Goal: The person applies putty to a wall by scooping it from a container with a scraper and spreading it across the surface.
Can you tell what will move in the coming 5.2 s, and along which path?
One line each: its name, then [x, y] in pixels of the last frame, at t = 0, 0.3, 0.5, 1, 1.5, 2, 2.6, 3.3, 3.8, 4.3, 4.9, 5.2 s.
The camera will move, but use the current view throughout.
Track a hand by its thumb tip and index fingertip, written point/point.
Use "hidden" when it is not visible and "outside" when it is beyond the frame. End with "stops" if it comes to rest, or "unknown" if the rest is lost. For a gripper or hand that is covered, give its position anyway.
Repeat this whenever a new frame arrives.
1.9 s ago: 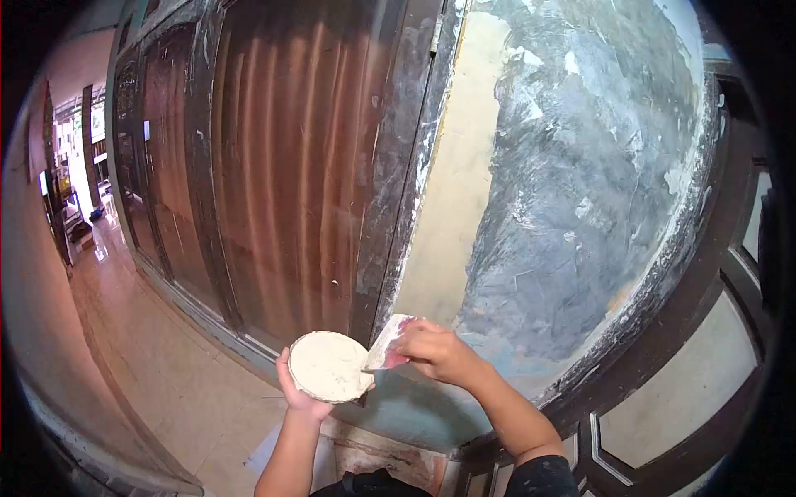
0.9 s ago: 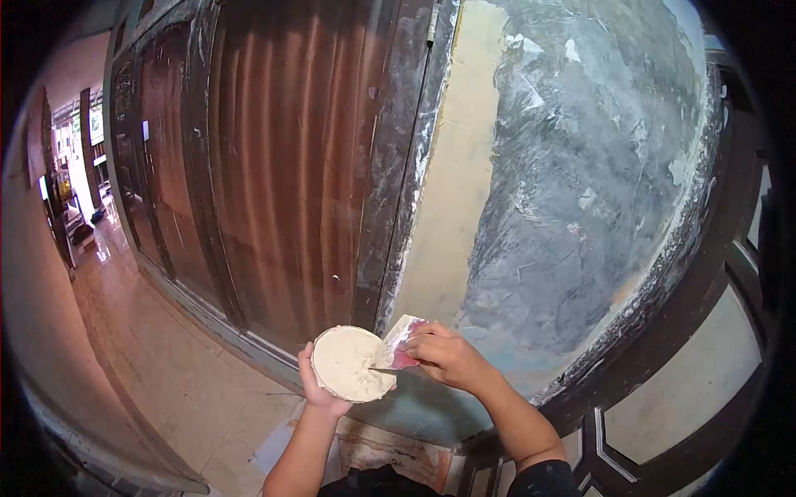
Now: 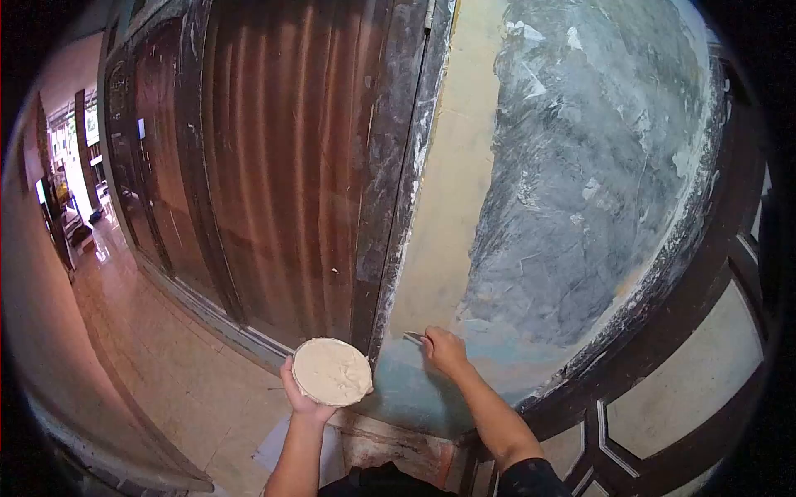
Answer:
round container of cream putty: [332, 372] [328, 369] [318, 370] [307, 365] [302, 364] [299, 365] [296, 367] [333, 359] [340, 363] [350, 364] [317, 373] [309, 371]
red putty scraper: [417, 339] [414, 339] [409, 345] [415, 333] [418, 341] [414, 354] [428, 330] [394, 346] [395, 360] [417, 347] [431, 346] [428, 347]
left hand: [285, 357]/[325, 341] [277, 355]/[313, 338] [271, 358]/[306, 340] [257, 356]/[289, 335] [250, 354]/[286, 329] unknown
right hand: [423, 338]/[428, 337] [417, 342]/[423, 341] [415, 347]/[418, 347] [418, 335]/[424, 337] [425, 343]/[429, 343] [419, 355]/[424, 357] [434, 335]/[439, 336] [415, 380]/[406, 371] [416, 384]/[414, 379] [434, 367]/[434, 365] [436, 350]/[444, 353] [433, 350]/[440, 352]

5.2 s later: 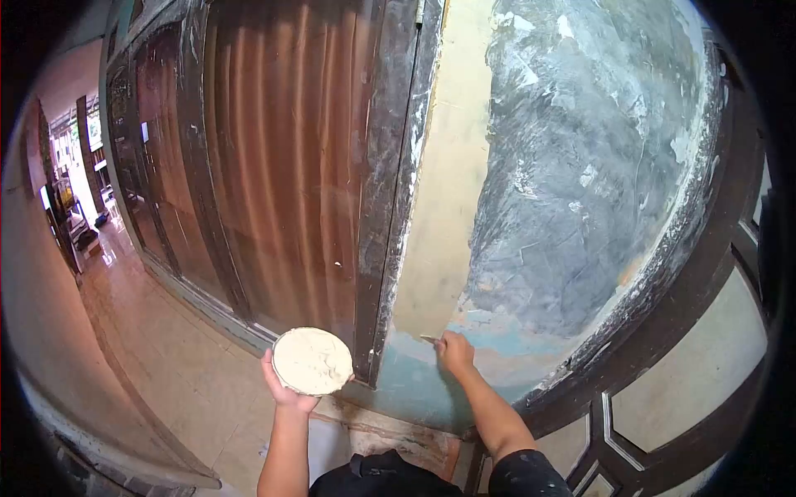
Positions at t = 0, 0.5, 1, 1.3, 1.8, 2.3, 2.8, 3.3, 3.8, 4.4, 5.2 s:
round container of cream putty: [311, 362] [310, 358] [311, 360] [309, 361] [312, 360] [309, 359] [314, 359] [319, 362] [324, 364] [317, 361] [360, 340]
red putty scraper: [432, 339] [435, 335] [425, 350] [430, 343] [433, 349] [445, 337] [441, 352] [444, 340] [447, 327] [476, 284] [532, 179]
left hand: [266, 350]/[303, 332] [263, 347]/[298, 327] [265, 347]/[306, 331] [262, 349]/[297, 330] [265, 346]/[302, 330] [261, 347]/[295, 328] [265, 347]/[303, 329] [273, 348]/[312, 332] [276, 350]/[316, 333] [271, 350]/[308, 332] [300, 321]/[357, 297]
right hand: [436, 342]/[444, 344] [439, 338]/[445, 341] [429, 346]/[436, 346] [435, 345]/[441, 347] [437, 349]/[443, 349] [450, 342]/[456, 343] [447, 354]/[453, 355] [450, 341]/[456, 342] [450, 330]/[458, 331] [480, 293]/[489, 295] [548, 184]/[556, 178]

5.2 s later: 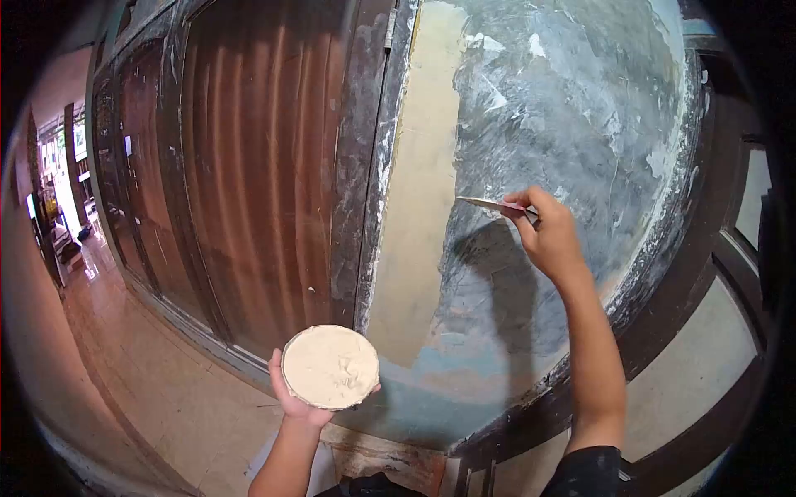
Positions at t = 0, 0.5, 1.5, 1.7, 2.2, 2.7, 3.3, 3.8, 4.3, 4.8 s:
round container of cream putty: [330, 368] [395, 323] [454, 334] [454, 335] [385, 364] [361, 361] [358, 354] [355, 353] [356, 356] [348, 360]
red putty scraper: [498, 206] [493, 262] [544, 293] [539, 295] [485, 256] [456, 250] [452, 259] [467, 231] [475, 232] [476, 239]
left hand: [271, 350]/[325, 326] [315, 289]/[404, 272] [381, 293]/[464, 281] [382, 294]/[459, 284] [313, 339]/[378, 316] [291, 346]/[356, 318] [286, 343]/[347, 312] [286, 343]/[342, 312] [287, 347]/[345, 316] [280, 352]/[334, 320]
right hand: [514, 210]/[522, 204] [517, 315]/[502, 291] [560, 335]/[551, 310] [557, 331]/[547, 308] [492, 252]/[495, 238] [455, 249]/[466, 236] [451, 266]/[461, 252] [463, 228]/[481, 217] [469, 236]/[486, 225] [473, 236]/[491, 224]

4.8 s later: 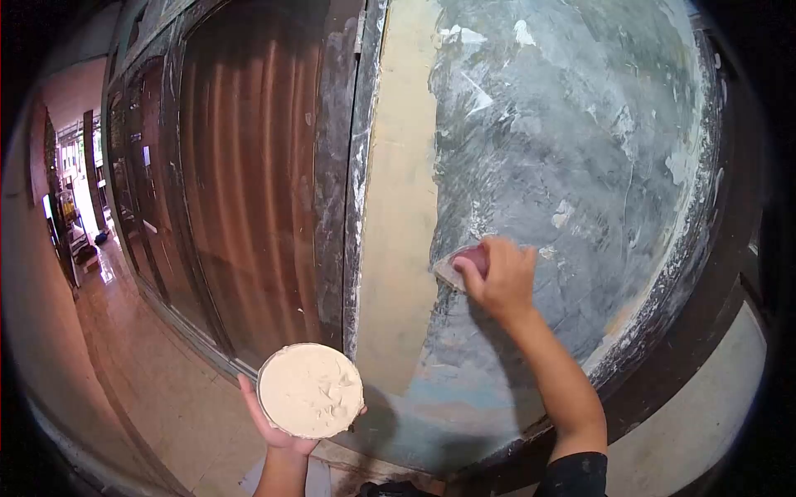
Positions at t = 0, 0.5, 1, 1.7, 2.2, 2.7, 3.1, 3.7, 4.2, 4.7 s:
round container of cream putty: [310, 391] [311, 391] [318, 391] [375, 378] [379, 375] [373, 362] [334, 353] [315, 352] [316, 347] [314, 345]
red putty scraper: [461, 265] [454, 258] [477, 226] [470, 337] [452, 350] [469, 251] [455, 242] [448, 251] [458, 228] [463, 210]
left hand: [239, 376]/[298, 348] [241, 376]/[300, 349] [244, 371]/[312, 344] [297, 343]/[384, 325] [303, 342]/[381, 325] [302, 328]/[377, 316] [264, 325]/[327, 306] [250, 325]/[310, 306] [252, 318]/[318, 302] [250, 317]/[313, 300]
right hand: [458, 262]/[480, 247] [450, 253]/[471, 243] [491, 216]/[507, 198] [482, 390]/[468, 375] [466, 396]/[453, 386] [480, 251]/[483, 226] [460, 233]/[473, 214] [451, 244]/[462, 224] [459, 219]/[475, 200] [464, 203]/[482, 186]

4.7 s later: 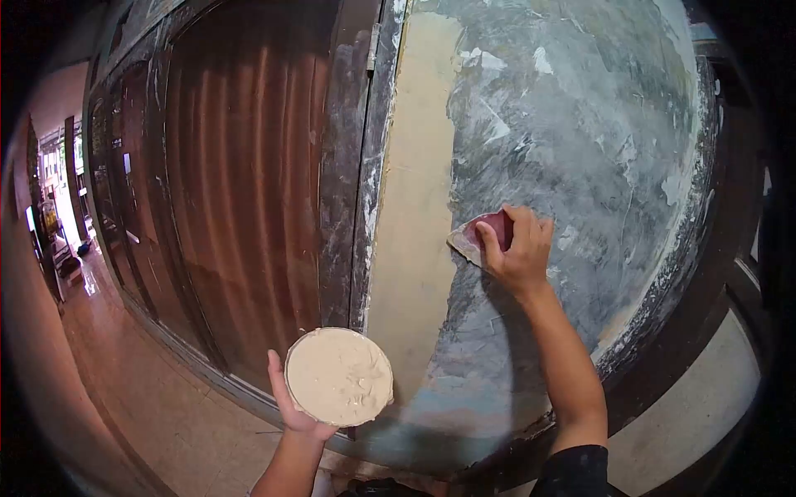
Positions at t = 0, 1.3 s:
red putty scraper: [479, 237] [454, 262]
left hand: [269, 353]/[333, 332] [256, 358]/[314, 336]
right hand: [479, 231]/[497, 215] [454, 256]/[469, 240]

